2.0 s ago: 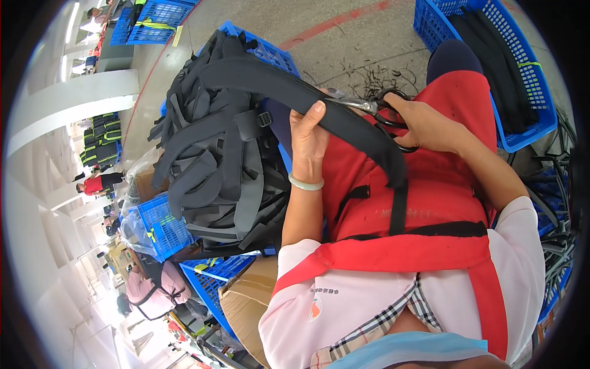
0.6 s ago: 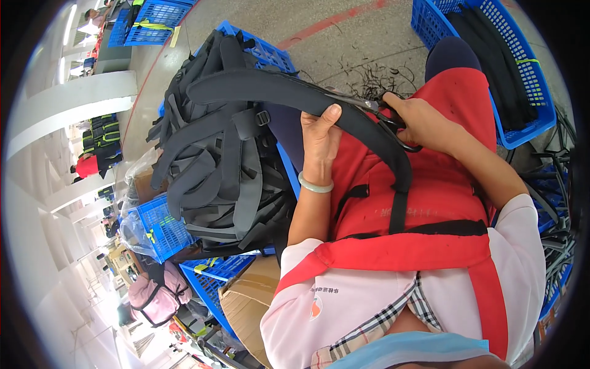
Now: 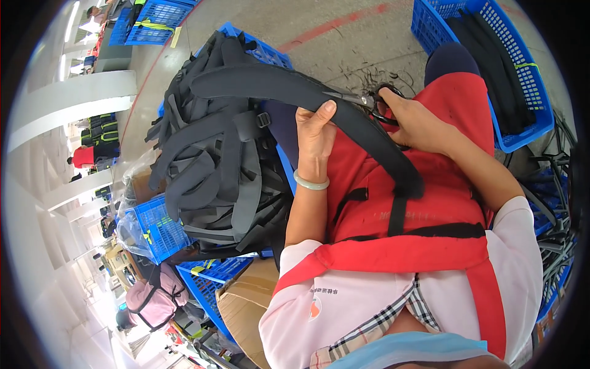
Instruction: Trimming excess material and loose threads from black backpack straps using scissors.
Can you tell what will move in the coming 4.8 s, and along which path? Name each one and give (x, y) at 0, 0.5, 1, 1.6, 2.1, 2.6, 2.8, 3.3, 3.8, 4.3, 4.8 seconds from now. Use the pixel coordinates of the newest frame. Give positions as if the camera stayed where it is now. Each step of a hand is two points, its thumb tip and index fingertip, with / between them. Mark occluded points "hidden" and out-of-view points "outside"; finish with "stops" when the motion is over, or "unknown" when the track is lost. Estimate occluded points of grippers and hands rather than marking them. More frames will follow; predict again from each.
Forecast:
black-handled metal scissors: (371, 103) (372, 104) (373, 109) (385, 104) (372, 111) (372, 105) (373, 106) (372, 101) (371, 104) (375, 91) (377, 70)
black padded backpack strap: (313, 96) (311, 99) (311, 101) (302, 95) (307, 94) (307, 92) (308, 94) (310, 94) (312, 96) (317, 79) (311, 45)
left hand: (332, 106)/(327, 94) (333, 108)/(325, 100) (334, 115)/(327, 99) (316, 100)/(307, 88) (336, 110)/(329, 92) (327, 98)/(315, 81) (328, 101)/(315, 84) (337, 103)/(326, 89) (340, 106)/(329, 92) (348, 90)/(338, 78) (342, 57)/(333, 43)
right hand: (382, 133)/(382, 101) (386, 139)/(383, 102) (384, 129)/(382, 108) (391, 144)/(392, 109) (374, 150)/(385, 114) (374, 140)/(386, 110) (373, 143)/(386, 111) (370, 138)/(386, 107) (375, 141)/(386, 111) (375, 121)/(385, 105) (373, 94)/(376, 71)

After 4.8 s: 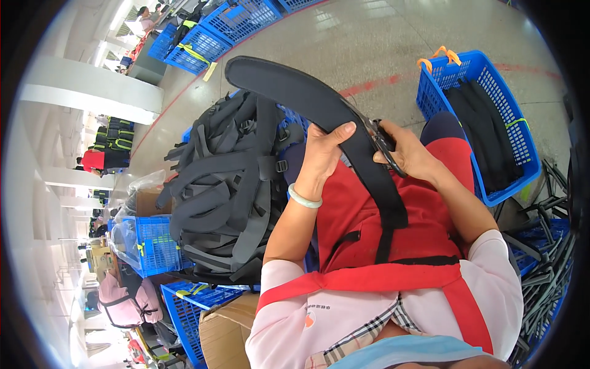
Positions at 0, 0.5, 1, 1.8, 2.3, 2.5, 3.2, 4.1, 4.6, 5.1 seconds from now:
black-handled metal scissors: (376, 137) (411, 92) (392, 124) (416, 159) (425, 159) (426, 155) (416, 153) (418, 144) (421, 151) (416, 155)
black padded backpack strap: (332, 113) (355, 176) (350, 197) (357, 213) (359, 219) (360, 220) (361, 223) (359, 221) (353, 221) (351, 222)
left hand: (352, 124)/(347, 113) (354, 208)/(353, 195) (373, 152)/(375, 143) (388, 175)/(392, 161) (397, 183)/(401, 175) (397, 186)/(401, 178) (401, 189)/(404, 182) (395, 180)/(400, 170) (383, 171)/(387, 161) (385, 173)/(388, 165)
right hand: (371, 155)/(376, 137) (385, 118)/(390, 114) (382, 145)/(386, 150) (431, 185)/(431, 151) (441, 174)/(441, 146) (444, 171)/(443, 144) (436, 145)/(427, 125) (439, 163)/(432, 134) (437, 180)/(432, 140) (427, 178)/(435, 154)

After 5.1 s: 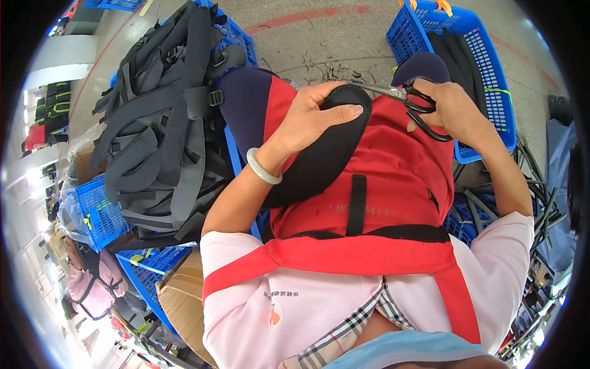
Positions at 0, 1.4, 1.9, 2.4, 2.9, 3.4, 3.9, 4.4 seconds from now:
black-handled metal scissors: (398, 93) (396, 91) (369, 95) (361, 114) (356, 117) (343, 110) stops
black padded backpack strap: (309, 173) (251, 52) (251, 53) (259, 57) (265, 59) (248, 57) (265, 60) (278, 64)
left hand: (359, 111)/(363, 100) (306, 88)/(299, 69) (318, 98)/(310, 83) (325, 109)/(316, 93) (305, 105)/(303, 88) (311, 106)/(303, 89) (290, 92)/(291, 80) (314, 107)/(307, 92)
right hand: (410, 124)/(423, 98) (364, 111)/(375, 100) (370, 138)/(379, 114) (369, 165)/(380, 126) (361, 155)/(370, 126) (346, 155)/(362, 114) (352, 140)/(361, 121) (350, 154)/(358, 120)

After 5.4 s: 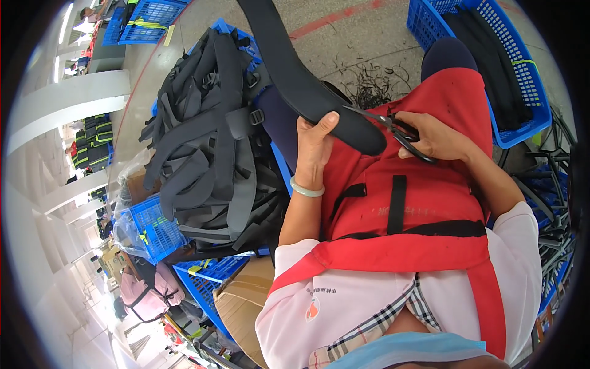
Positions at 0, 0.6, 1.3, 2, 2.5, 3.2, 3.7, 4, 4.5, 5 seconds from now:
black-handled metal scissors: (385, 122) (391, 112) (386, 125) (374, 120) (379, 120) (375, 118) (378, 113) (396, 111) (393, 132) (372, 109)
black padded backpack strap: (290, 78) (295, 86) (292, 85) (288, 82) (282, 84) (287, 81) (302, 79) (313, 81) (296, 108) (305, 104)
left hand: (334, 114)/(331, 103) (321, 113)/(319, 100) (323, 116)/(324, 103) (336, 121)/(331, 104) (332, 121)/(326, 104) (342, 121)/(336, 106) (348, 120)/(345, 104) (357, 122)/(356, 109) (308, 107)/(305, 94) (322, 112)/(317, 98)
right hand: (397, 157)/(399, 132) (400, 144)/(406, 121) (397, 163)/(398, 131) (393, 156)/(387, 125) (393, 158)/(391, 118) (389, 144)/(388, 124) (387, 138)/(392, 124) (386, 128)/(392, 118) (405, 140)/(399, 126) (391, 142)/(384, 108)

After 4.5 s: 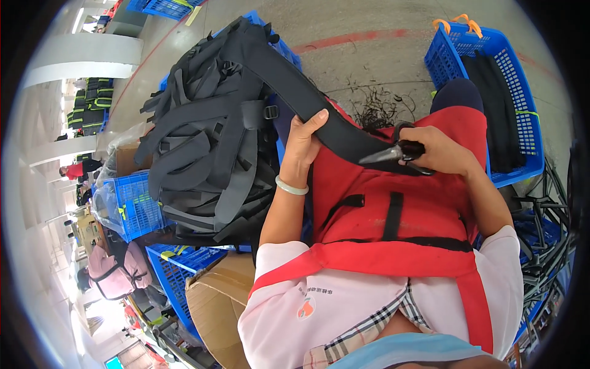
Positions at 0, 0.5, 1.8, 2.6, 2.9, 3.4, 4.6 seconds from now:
black-handled metal scissors: (398, 152) (383, 127) (382, 128) (382, 131) (383, 127) (437, 100) (484, 78)
black padded backpack strap: (313, 111) (325, 109) (329, 115) (343, 118) (345, 118) (416, 99) hidden
left hand: (325, 112)/(324, 100) (340, 119)/(337, 105) (352, 132)/(344, 117) (354, 127)/(351, 114) (360, 128)/(357, 115) (374, 83)/(379, 76) (249, 130)/(244, 118)
right hand: (408, 161)/(405, 147) (395, 161)/(394, 129) (392, 160)/(395, 128) (387, 152)/(389, 136) (383, 148)/(389, 135) (426, 105)/(417, 100) (476, 81)/(475, 79)

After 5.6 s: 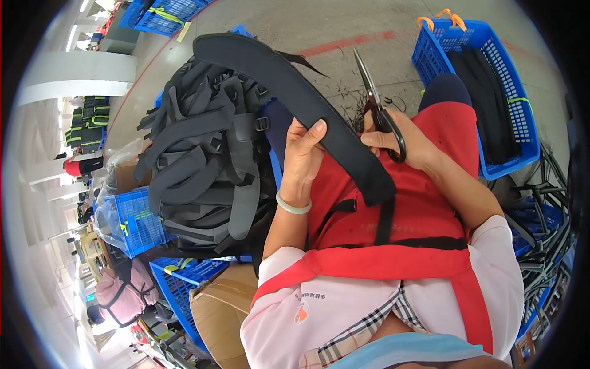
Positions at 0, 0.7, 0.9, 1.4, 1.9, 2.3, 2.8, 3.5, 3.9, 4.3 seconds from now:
black-handled metal scissors: (376, 103) (383, 101) (378, 97) (382, 108) (390, 134) (387, 137) (382, 143) stops
black padded backpack strap: (300, 100) (305, 107) (315, 112) (306, 104) (293, 105) stops
left hand: (323, 122)/(320, 111) (342, 133)/(338, 121) (347, 135)/(344, 121) (352, 123)/(345, 109) (343, 125)/(336, 110) (342, 128)/(335, 111) (344, 131)/(336, 114) (348, 135)/(342, 121) stops
right hand: (363, 140)/(369, 132) (367, 130)/(374, 126) (370, 126)/(372, 128) (368, 127)/(372, 119) (399, 174)/(402, 141) (400, 182)/(400, 143) (391, 183)/(396, 151) (386, 183)/(391, 146) (393, 186)/(394, 145) (389, 181)/(394, 151)

